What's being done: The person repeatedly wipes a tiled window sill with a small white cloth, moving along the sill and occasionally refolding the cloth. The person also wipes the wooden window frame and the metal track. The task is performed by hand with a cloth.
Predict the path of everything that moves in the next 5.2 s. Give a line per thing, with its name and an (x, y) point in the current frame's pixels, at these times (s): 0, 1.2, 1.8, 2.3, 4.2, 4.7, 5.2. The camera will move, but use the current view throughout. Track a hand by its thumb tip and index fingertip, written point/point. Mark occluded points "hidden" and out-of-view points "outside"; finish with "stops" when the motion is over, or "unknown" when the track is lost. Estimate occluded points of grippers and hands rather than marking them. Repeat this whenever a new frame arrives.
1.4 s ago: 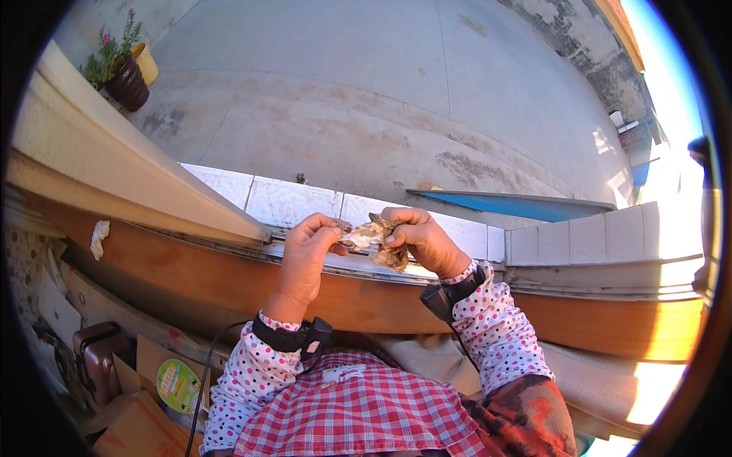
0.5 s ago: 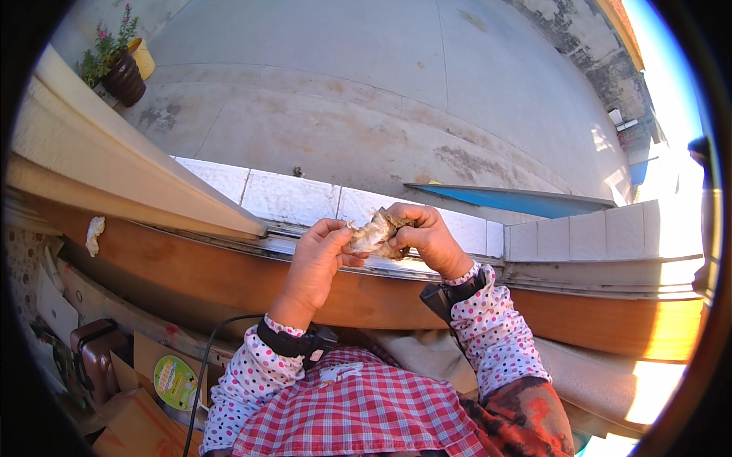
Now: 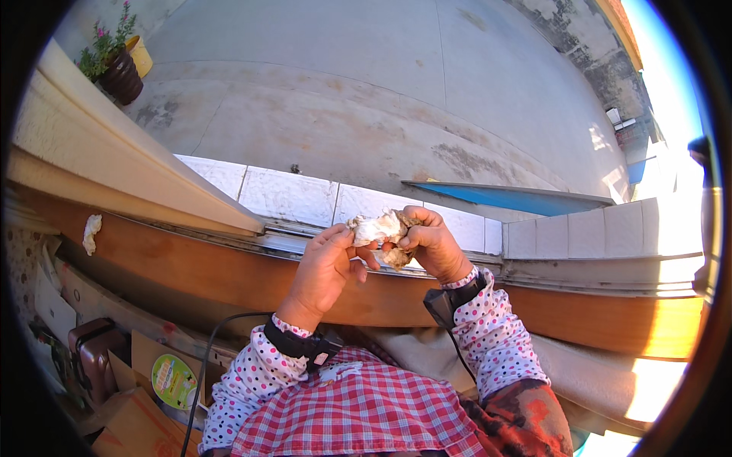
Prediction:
dirty brown-stained cloth: (381, 234) (380, 262) (339, 156) (227, 161) hidden hidden (273, 202)
left hand: (348, 230)/(368, 232) (349, 238)/(355, 235) (311, 266)/(302, 241) (297, 279)/(274, 253) (293, 279)/(276, 254) (289, 275)/(269, 252) (296, 282)/(279, 258)
right hand: (402, 243)/(394, 232) (387, 245)/(378, 235) (341, 147)/(331, 144) (228, 154)/(223, 157) (312, 208)/(318, 206) (345, 216)/(340, 214) (268, 196)/(266, 194)

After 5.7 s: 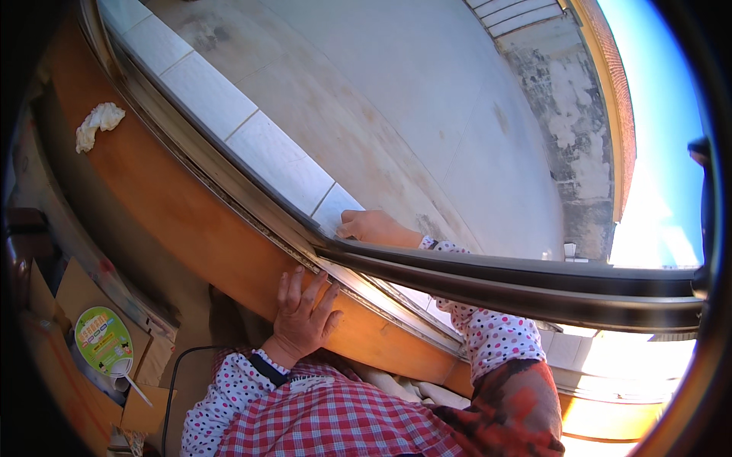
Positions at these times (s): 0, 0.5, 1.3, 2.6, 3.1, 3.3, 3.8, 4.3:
dirty brown-stained cloth: hidden hidden (397, 259) hidden (427, 267) (400, 260) (420, 273) (434, 270)
left hand: (340, 313)/(337, 287) (333, 304)/(324, 277) (319, 300)/(315, 271) (324, 305)/(317, 274) (312, 301)/(313, 273) (308, 299)/(309, 271) stops
right hand: (351, 244)/(346, 239) (376, 234)/(370, 232) (395, 261)/(393, 259) (343, 247)/(343, 247) (424, 271)/(423, 267) (405, 263)/(404, 257) (418, 270)/(417, 267) (436, 263)/(435, 258)

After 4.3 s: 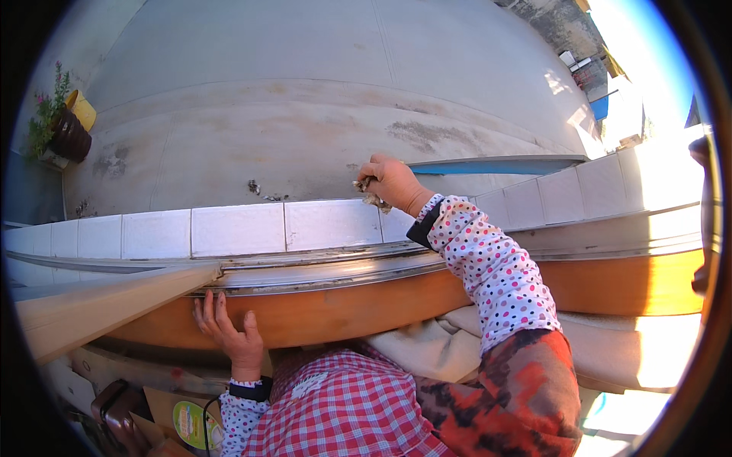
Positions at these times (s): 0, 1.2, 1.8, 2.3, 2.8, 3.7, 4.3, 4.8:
crumpled white cloth: (78, 321) (78, 321) (81, 299) (80, 316) (146, 363) (314, 254) (391, 204) (388, 189)
left hand: (244, 314)/(221, 295) (164, 318)/(144, 309) (80, 294)/(79, 290) (84, 317)/(83, 316) (146, 362)/(145, 356) (234, 326)/(212, 306) (253, 324)/(223, 303) (252, 324)/(225, 303)
right hand: (366, 183)/(361, 179) (347, 192)/(341, 188) (243, 340)/(237, 327) (187, 368)/(179, 353) (155, 344)/(152, 336) (457, 192)/(459, 188) (393, 210)/(392, 206) (385, 191)/(386, 189)

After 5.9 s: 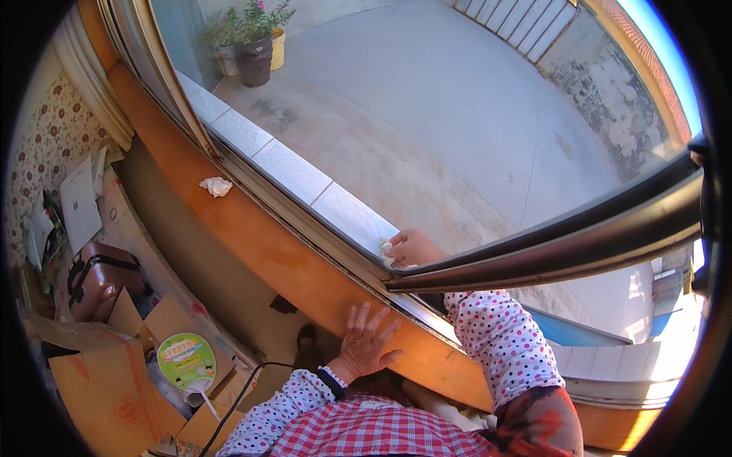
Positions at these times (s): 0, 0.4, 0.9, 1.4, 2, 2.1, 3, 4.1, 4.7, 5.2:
crumpled white cloth: (389, 251) (370, 219) (343, 175) (344, 185) (398, 225) (359, 206) (480, 298) (392, 294) (321, 247) (341, 263)
left hand: (402, 352)/(398, 323) (409, 354)/(405, 326) (410, 355)/(408, 329) (408, 354)/(407, 327) (407, 350)/(404, 324) (406, 351)/(402, 324) (398, 344)/(390, 315) (323, 333)/(310, 303) (302, 329)/(294, 304) (307, 336)/(304, 314)
right hand: (385, 253)/(390, 248) (374, 253)/(367, 249) (350, 185)/(340, 180) (354, 188)/(340, 183) (411, 233)/(400, 233) (375, 214)/(366, 216) (491, 294)/(488, 284) (394, 302)/(399, 303) (328, 257)/(331, 249) (344, 284)/(348, 262)

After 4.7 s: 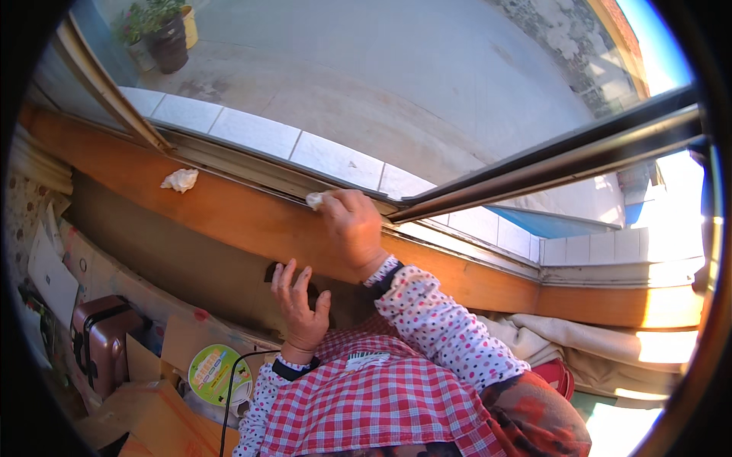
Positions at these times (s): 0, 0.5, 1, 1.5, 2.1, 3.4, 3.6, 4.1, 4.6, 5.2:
crumpled white cloth: (316, 201) (337, 211) (391, 228) (484, 258) (506, 263) (394, 217) (440, 236) (512, 267) (526, 270) (536, 250)
small white cloth scrap: hidden hidden hidden (410, 228) (388, 226) (374, 235) (382, 237) (424, 248) stops
left hand: (324, 293)/(308, 270) (330, 298)/(319, 277) (359, 287)/(342, 259) (405, 279)/(402, 252) (380, 225)/(372, 223) (357, 237)/(359, 234) (363, 237)/(367, 234) (405, 247)/(410, 245) stops
right hand: (326, 209)/(327, 201) (347, 232)/(343, 208) (398, 249)/(399, 235) (491, 267)/(491, 264) (511, 269)/(510, 268) (396, 231)/(394, 223) (426, 242)/(422, 238) (517, 268)/(512, 268) (529, 273)/(526, 272) (537, 257)/(535, 252)

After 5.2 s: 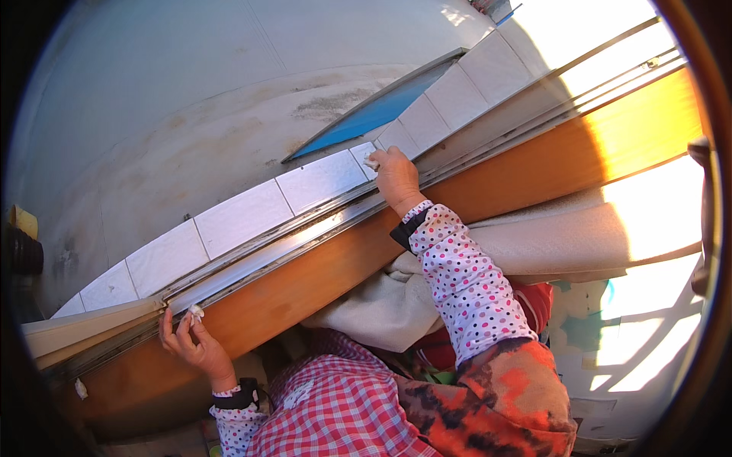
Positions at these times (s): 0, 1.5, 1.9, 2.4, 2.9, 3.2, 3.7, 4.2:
crumpled white cloth: (372, 161) (179, 278) (189, 277) (186, 268) (191, 264) (189, 267) (186, 271) (176, 279)
small white cloth scrap: (196, 313) (194, 328) (190, 335) (186, 339) (195, 352) (194, 347) (189, 346) (187, 341)
left hand: (190, 321)/(188, 318) (197, 331)/(191, 330) (194, 337)/(187, 337) (189, 342)/(185, 342) (196, 356)/(194, 355) (198, 351)/(194, 350) (193, 350)/(188, 350) (193, 345)/(187, 344)
right hand: (378, 168)/(371, 165) (181, 278)/(183, 276) (186, 272)/(176, 269) (179, 265)/(173, 264) (177, 275)/(181, 267) (180, 287)/(177, 274) (173, 279)/(172, 277) (182, 280)/(180, 272)

